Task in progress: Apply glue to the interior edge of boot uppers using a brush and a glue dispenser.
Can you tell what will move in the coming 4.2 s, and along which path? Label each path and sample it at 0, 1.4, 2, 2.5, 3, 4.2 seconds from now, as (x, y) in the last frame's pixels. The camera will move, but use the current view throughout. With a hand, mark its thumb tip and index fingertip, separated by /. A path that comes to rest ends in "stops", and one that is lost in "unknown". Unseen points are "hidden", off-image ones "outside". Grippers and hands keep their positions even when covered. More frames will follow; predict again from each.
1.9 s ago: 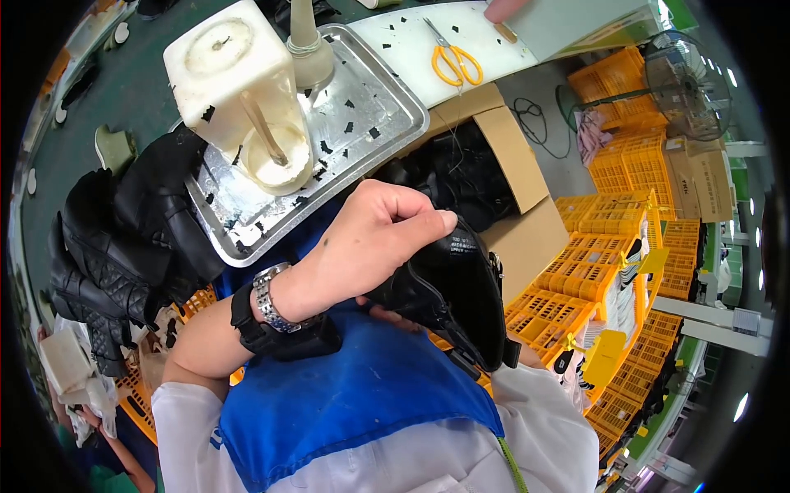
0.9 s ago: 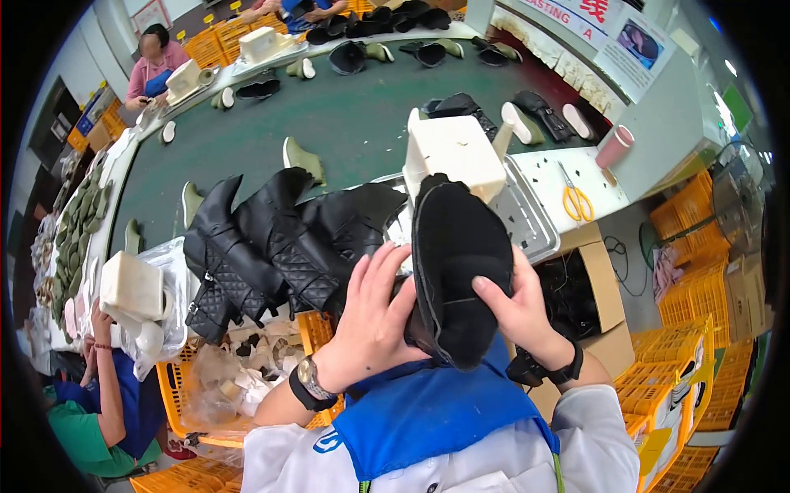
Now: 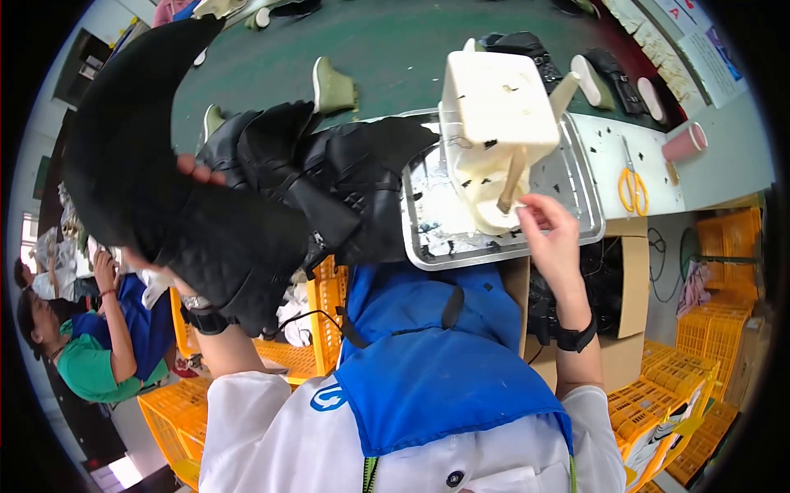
black leather boot upper: (179, 203) (426, 264) (406, 279) (402, 255) (407, 215) (394, 130)
wooden-handled glue brush: (512, 182) (570, 183) (553, 176) (550, 118) (545, 131) (526, 176)
left hand: (133, 257)/(180, 157) (353, 306)/(399, 259) (396, 315)/(424, 243) (355, 318)/(361, 253) (370, 275)/(371, 220) (365, 193)/(381, 143)
right hand: (517, 213)/(520, 202) (577, 176)/(557, 168) (532, 183)/(523, 177) (524, 114)/(522, 112) (525, 125)/(518, 128) (507, 169)/(509, 168)

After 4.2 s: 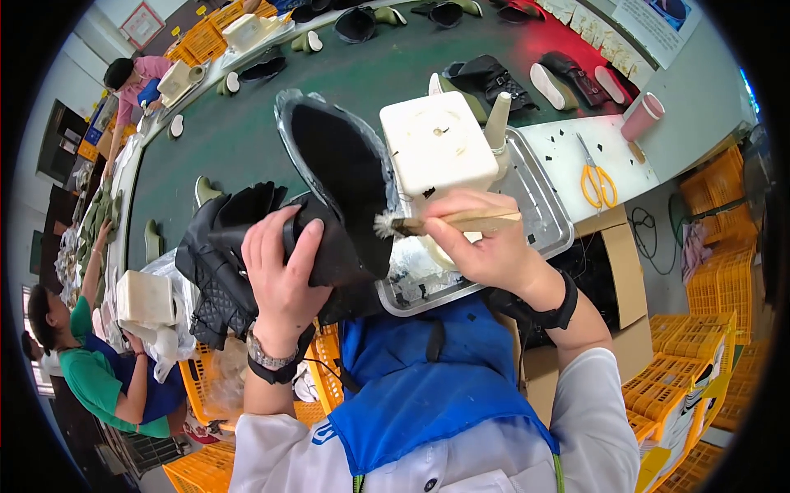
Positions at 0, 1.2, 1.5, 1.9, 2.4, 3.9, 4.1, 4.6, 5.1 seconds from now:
black leather boot upper: (331, 203) (286, 229) (315, 275) (364, 308) (377, 316) (334, 311) (317, 270) (356, 63) (396, 97)
wooden-handled glue brush: (447, 223) (514, 175) (471, 233) (508, 206) (409, 208) (494, 198) (536, 194) (559, 244) (566, 254)
left hand: (321, 262)/(318, 221) (292, 302)/(270, 232) (241, 272)/(299, 266) (291, 264)/(339, 250) (320, 253)/(352, 236) (284, 289)/(280, 242) (261, 289)/(250, 238) (380, 57)/(339, 27) (386, 110)/(378, 72)
right hand: (429, 220)/(433, 218) (506, 169)/(499, 174) (465, 235)/(469, 235) (498, 203)/(497, 211) (385, 224)/(389, 216) (485, 189)/(476, 202) (536, 180)/(519, 192) (567, 232)/(555, 239) (573, 244)/(561, 252)

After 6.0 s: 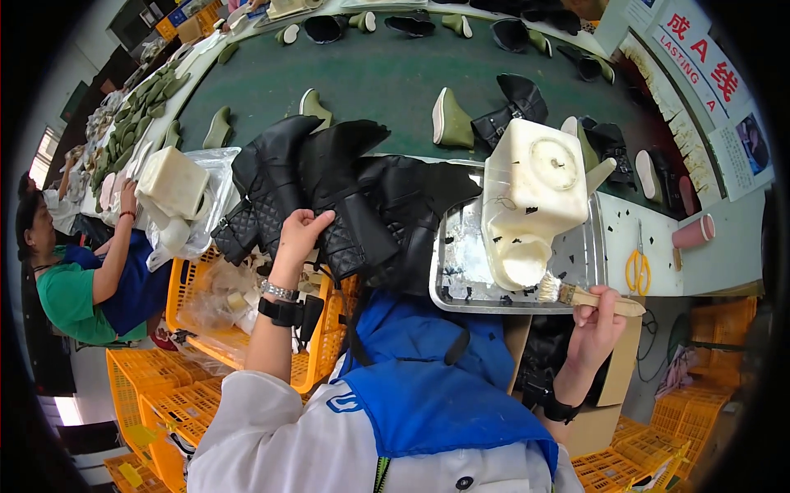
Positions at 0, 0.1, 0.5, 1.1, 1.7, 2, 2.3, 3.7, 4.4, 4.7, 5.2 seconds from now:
black leather boot upper: (346, 203) (347, 200) (397, 191) (484, 271) (146, 219) (105, 294) (425, 278) (465, 291) (459, 296) (456, 291) (459, 240)
wooden-handled glue brush: (592, 298) (593, 296) (613, 270) (564, 216) (589, 178) (612, 209) (600, 262) (568, 247) (562, 206) (561, 212) (548, 227)
left hand: (329, 213)/(314, 215) (330, 213)/(321, 214) (333, 245)/(310, 199) (403, 341)/(421, 229) (99, 243)/(124, 195) (96, 326)/(98, 287) (378, 318)/(379, 253) (391, 336)/(427, 280) (398, 335)/(416, 285) (395, 326)/(410, 278) (417, 291)/(416, 249)
right hand: (610, 292)/(595, 291) (610, 290)/(595, 290) (619, 272)/(611, 253) (535, 228)/(552, 205) (589, 182)/(584, 159) (632, 217)/(610, 188) (595, 254)/(586, 248) (551, 242)/(545, 244) (553, 197)/(542, 200) (543, 206)/(537, 210) (534, 223)/(529, 227)

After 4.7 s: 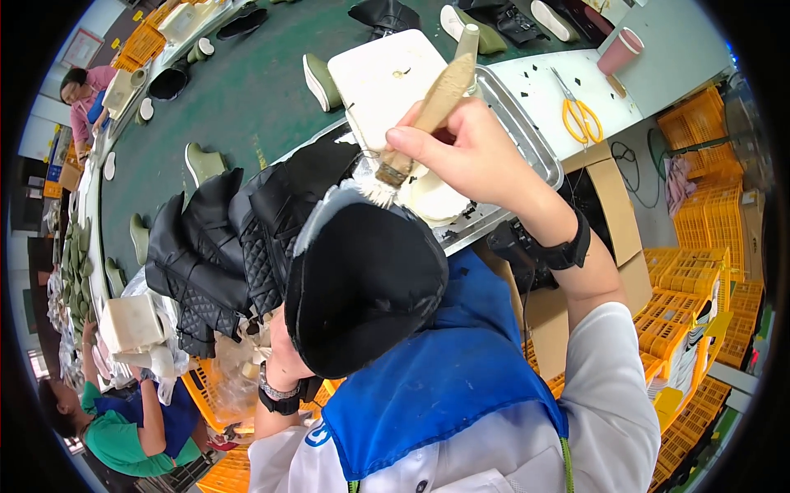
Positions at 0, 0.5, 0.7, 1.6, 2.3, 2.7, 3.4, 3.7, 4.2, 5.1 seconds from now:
black leather boot upper: (364, 286) (324, 242) (324, 237) (298, 226) (266, 245) hidden hidden hidden hidden (246, 207)
wooden-handled glue brush: (422, 129) (421, 155) (424, 145) (409, 174) (484, 143) (469, 186) (372, 167) (389, 168) (425, 146) (528, 126)
left hand: (345, 340)/(325, 293) (337, 302)/(299, 273) (334, 296)/(297, 274) (302, 286)/(284, 265) (249, 309)/(217, 248) unknown
right hand: (390, 141)/(396, 146) (399, 164)/(402, 167) (393, 155)/(392, 157) (385, 176)/(384, 178) (473, 138)/(469, 141) (458, 189)/(466, 188) (352, 181)/(356, 178) (371, 193)/(382, 188) (399, 171)/(416, 173) (537, 108)/(514, 119)

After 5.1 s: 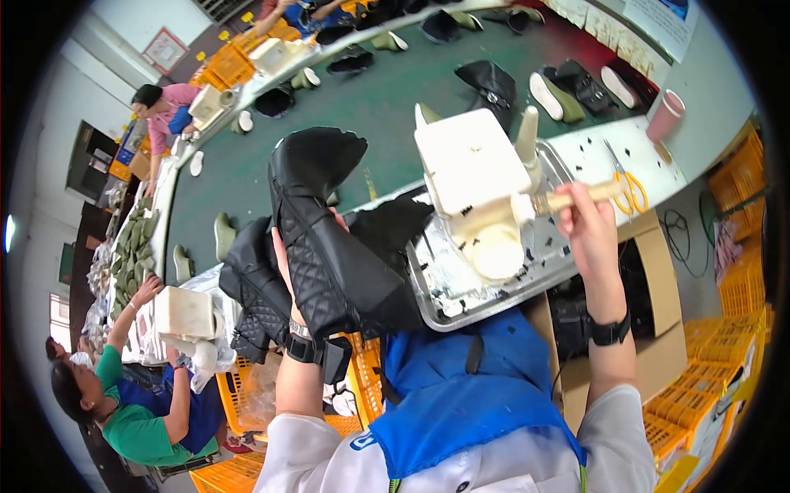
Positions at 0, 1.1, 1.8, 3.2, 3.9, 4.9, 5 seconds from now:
black leather boot upper: (331, 240) (387, 146) stops
black leather boot upper: (389, 234) (389, 234) (362, 280) (321, 289) (366, 293) (414, 293) (411, 294)
wooden-handled glue brush: (568, 198) (595, 259) (591, 263) (432, 221) (541, 236) (511, 240) (513, 242)
left hand: (275, 224)/(323, 205) (361, 141)/(344, 107) (359, 261)/(336, 252) (389, 326)/(331, 271) (340, 340)/(350, 291) (360, 359)/(389, 296) (358, 364)/(386, 300)
right hand: (576, 183)/(558, 192) (601, 246)/(587, 251) (602, 251)/(584, 253) (423, 246)/(437, 229) (526, 237)/(525, 236) (489, 246)/(484, 239) (488, 249)/(485, 242)

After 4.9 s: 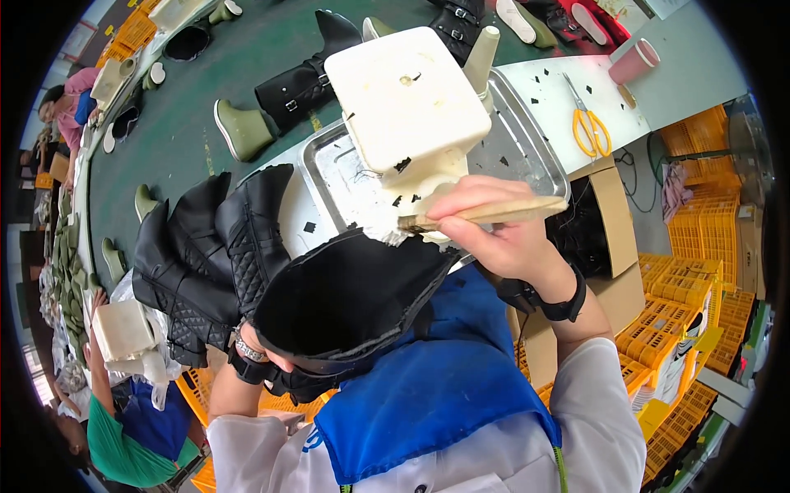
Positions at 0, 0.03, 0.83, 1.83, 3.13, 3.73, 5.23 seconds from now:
black leather boot upper: (346, 308) (343, 309) (360, 300) (317, 255) (251, 223) (260, 222) hidden
wooden-handled glue brush: (475, 216) (478, 218) (416, 161) (431, 170) (397, 279) (467, 177) (359, 265)
left hand: (301, 377)/(317, 288) (299, 382)/(314, 294) (331, 362)/(322, 300) (314, 331)/(262, 268) (267, 286)/(201, 266) (277, 308)/(208, 252) unknown
right hand: (444, 225)/(437, 216) (442, 227)/(438, 220) (395, 183)/(409, 183) (401, 174)/(399, 169) (365, 299)/(361, 293) (435, 184)/(431, 171) (328, 283)/(316, 270)

